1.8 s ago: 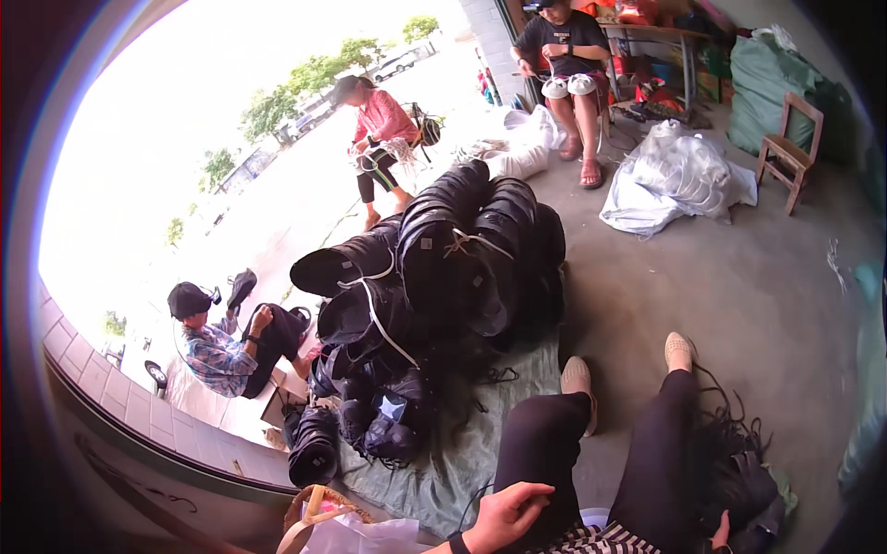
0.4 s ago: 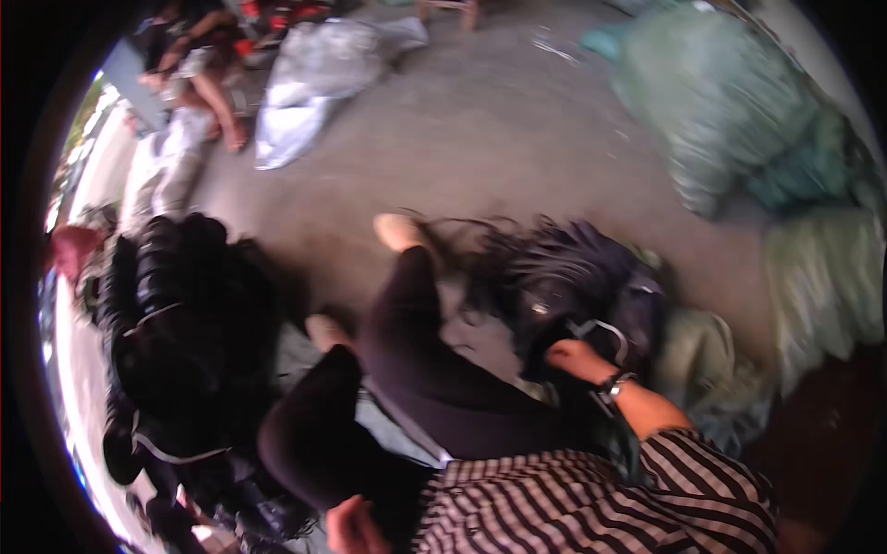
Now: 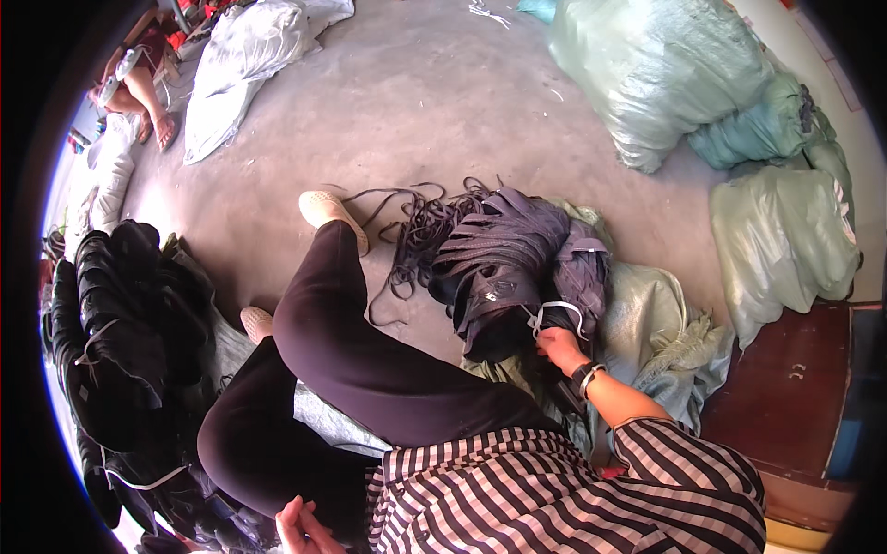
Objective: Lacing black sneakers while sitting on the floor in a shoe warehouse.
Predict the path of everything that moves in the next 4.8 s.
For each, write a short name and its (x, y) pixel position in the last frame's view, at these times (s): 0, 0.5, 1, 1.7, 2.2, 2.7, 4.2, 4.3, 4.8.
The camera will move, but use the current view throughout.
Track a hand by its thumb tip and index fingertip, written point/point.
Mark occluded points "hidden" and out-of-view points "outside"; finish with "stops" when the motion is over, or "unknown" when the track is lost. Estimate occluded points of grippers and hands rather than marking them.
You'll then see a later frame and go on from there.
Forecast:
stack of black sneaker uppers: (502, 270) (502, 270) (502, 270) (502, 270) (502, 270) (502, 270) (651, 279) (681, 308) (338, 486)
white tie string: (557, 313) (539, 314) (522, 324) (521, 328) (516, 330) (525, 312) hidden hidden hidden
left hand: (299, 510)/(295, 499) (304, 509)/(300, 497) (300, 506)/(296, 495) (303, 512)/(301, 502) (301, 510)/(298, 499) (298, 509)/(295, 498) (325, 492)/(318, 482) (325, 494)/(317, 483) (336, 546)/(317, 477)
right hand: (536, 344)/(537, 338) (544, 307)/(546, 310) (550, 289)/(552, 289) (533, 322)/(539, 321) (528, 323)/(537, 323) (558, 308)/(556, 310) (666, 213)/(659, 181) (651, 227)/(653, 190) (204, 429)/(189, 365)

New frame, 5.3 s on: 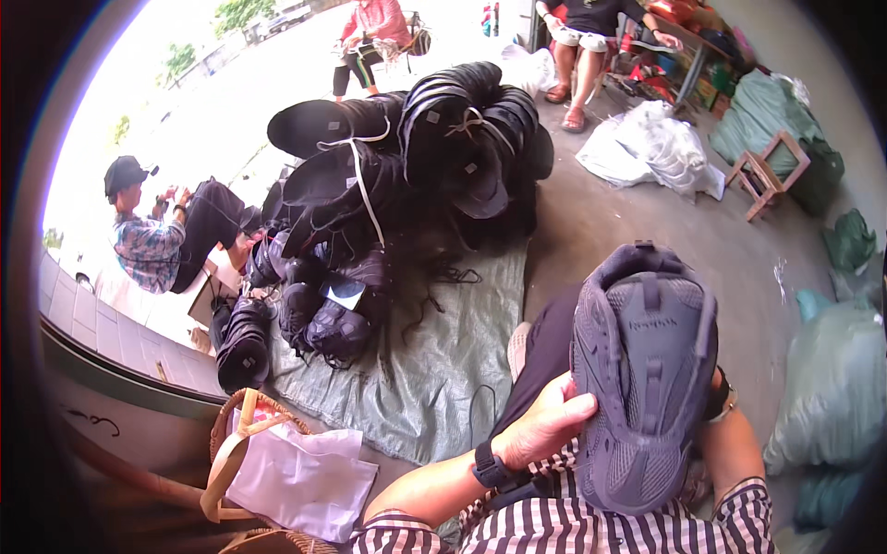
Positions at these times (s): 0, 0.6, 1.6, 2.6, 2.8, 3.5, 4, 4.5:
stack of black sneaker uppers: (643, 377) (579, 327) (595, 339) (599, 341) (599, 341) (594, 348) (593, 350) (584, 344)
single black sneaker upper: hidden hidden hidden (544, 349) (544, 350) (565, 276) (514, 296) (514, 296)
left hand: (590, 392)/(614, 367) (557, 320)/(551, 321) (588, 384)/(556, 317) (591, 345)/(573, 285) (585, 339)/(570, 286) (581, 379)/(559, 307) (585, 379)/(559, 309) (573, 375)/(544, 308)
right hand: (646, 299)/(634, 287) (635, 276)/(629, 265) (621, 308)/(627, 292) (643, 336)/(643, 325) (644, 338)/(645, 328) (658, 284)/(654, 264) (604, 311)/(607, 306) (646, 306)/(640, 293)

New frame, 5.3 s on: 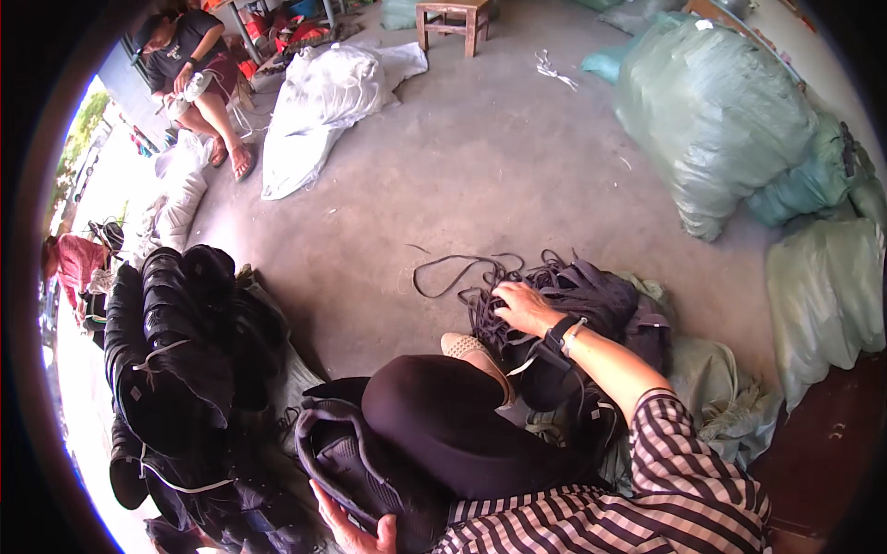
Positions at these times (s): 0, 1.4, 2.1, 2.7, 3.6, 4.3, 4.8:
bundle of black shoelaces: (496, 305) (633, 231) (777, 285) (792, 377) (655, 386) (668, 393) (668, 401)
stack of black sneaker uppers: (575, 316) (575, 316) (575, 316) (575, 316) (572, 327) (565, 346) (565, 346)
left hand: (384, 515)/(317, 485) (384, 528)/(309, 495) (380, 502)/(310, 469) (368, 507)/(303, 468) (385, 514)/(311, 475) (385, 514)/(312, 475) unknown
right hand: (494, 311)/(495, 293) (707, 203)/(687, 181) (841, 285)/(825, 234) (863, 359)/(854, 337) (562, 351)/(588, 317) (761, 388)/(757, 388) (778, 447)/(771, 447)

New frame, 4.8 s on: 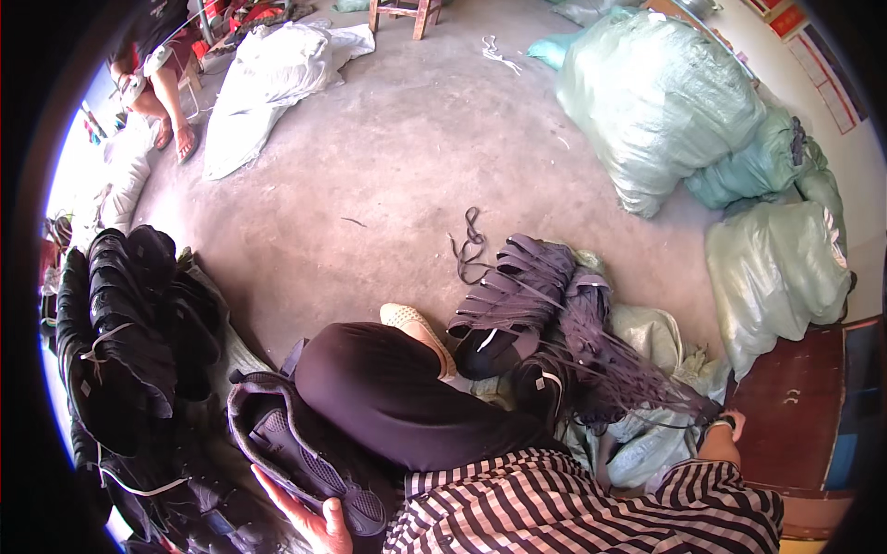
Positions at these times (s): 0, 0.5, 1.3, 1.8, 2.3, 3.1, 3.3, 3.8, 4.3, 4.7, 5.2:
stack of black sneaker uppers: hidden hidden (321, 436) (316, 437) (311, 439) (305, 428) (298, 433) (291, 425) (290, 427) (297, 435) (306, 446)
bundle of black shoelaces: (617, 371) (580, 304) (580, 304) (580, 304) (580, 304) (580, 304) (580, 304) (580, 304) (580, 304) (580, 304) hidden
single black shoelace: (470, 247) (470, 247) (470, 247) (470, 247) (470, 247) (470, 247) (470, 247) (456, 213) (453, 203) (411, 210) (281, 437)
stack of black sneaker uppers: (510, 302) (510, 302) (510, 302) (510, 302) (510, 302) (480, 262) (490, 268) (516, 288) stops
right hand: (734, 415)/(727, 415) (606, 330)/(616, 310) (738, 358)/(733, 353) (653, 409)/(657, 405) (532, 327)/(527, 333) (457, 252)/(463, 245) (445, 272)/(449, 253) (504, 274)/(507, 273) (472, 287)/(471, 289) (414, 305)/(415, 309) (455, 328)/(451, 329)

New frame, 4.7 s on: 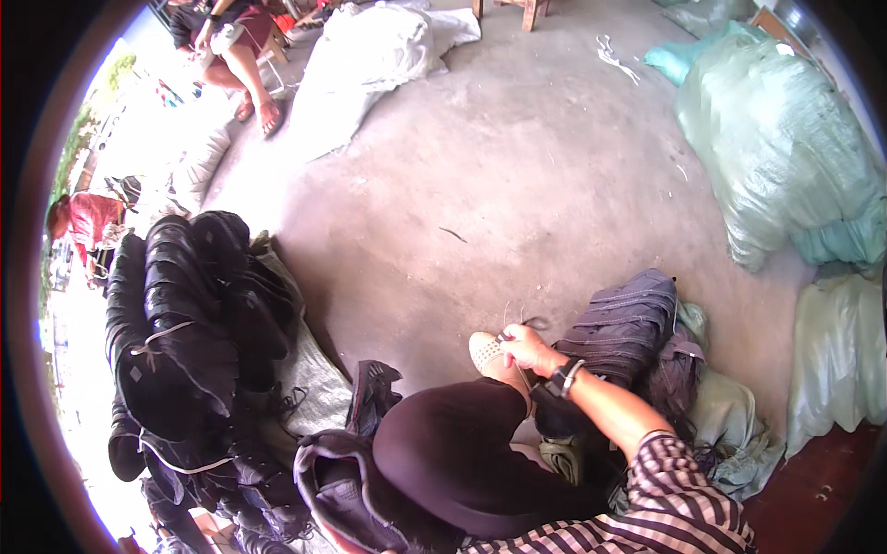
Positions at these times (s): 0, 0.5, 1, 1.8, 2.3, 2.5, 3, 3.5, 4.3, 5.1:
stack of black sneaker uppers: (366, 479) (382, 473) (390, 460) stops
single black shoelace: (527, 330) (515, 377) (427, 523) (365, 531) outside hidden (452, 459) outside outside (311, 549)
right hand: (499, 341)/(500, 344) (540, 381)/(534, 379) (415, 379)/(427, 388) (393, 428)/(392, 418) (343, 484)/(318, 469) outside (690, 185)/(671, 157) (590, 249)/(564, 215) (594, 262)/(563, 228) (618, 242)/(586, 230)

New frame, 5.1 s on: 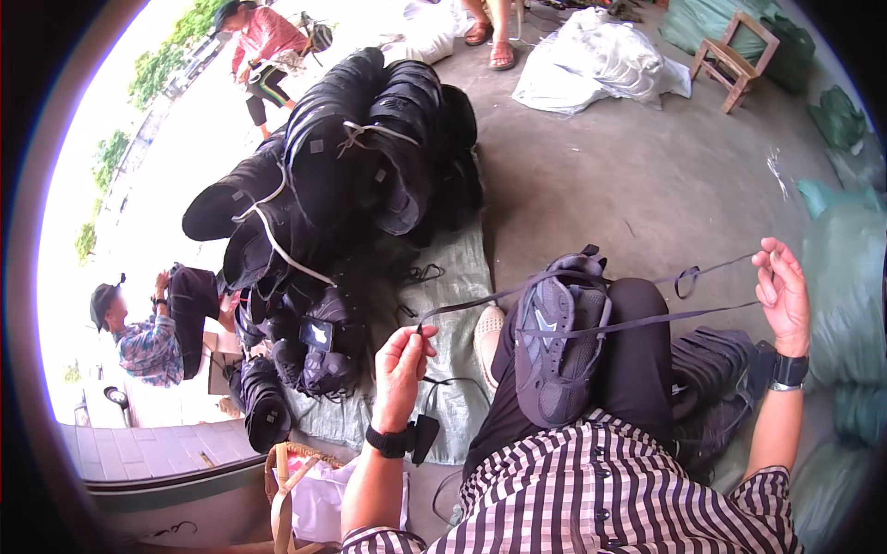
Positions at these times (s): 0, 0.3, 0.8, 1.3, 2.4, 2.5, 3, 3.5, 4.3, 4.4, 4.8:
single black shoelace: (610, 307) (638, 278) (645, 283) (617, 312) (581, 295) (589, 312) (590, 297) (599, 285) (610, 270) (613, 270) (599, 292)
left hand: (420, 334)/(435, 331) (402, 326)/(412, 327) (330, 347)/(324, 342) (577, 326)/(593, 297) unknown
right hand: (775, 252)/(763, 241) (804, 256)/(793, 245) (806, 290)/(793, 276) (617, 293)/(610, 269) (612, 321)/(615, 316) (621, 324)/(623, 319) (627, 309)/(629, 303) (632, 293)/(632, 287) (646, 279)/(638, 269) (650, 281)/(640, 268) (616, 292)/(607, 297)

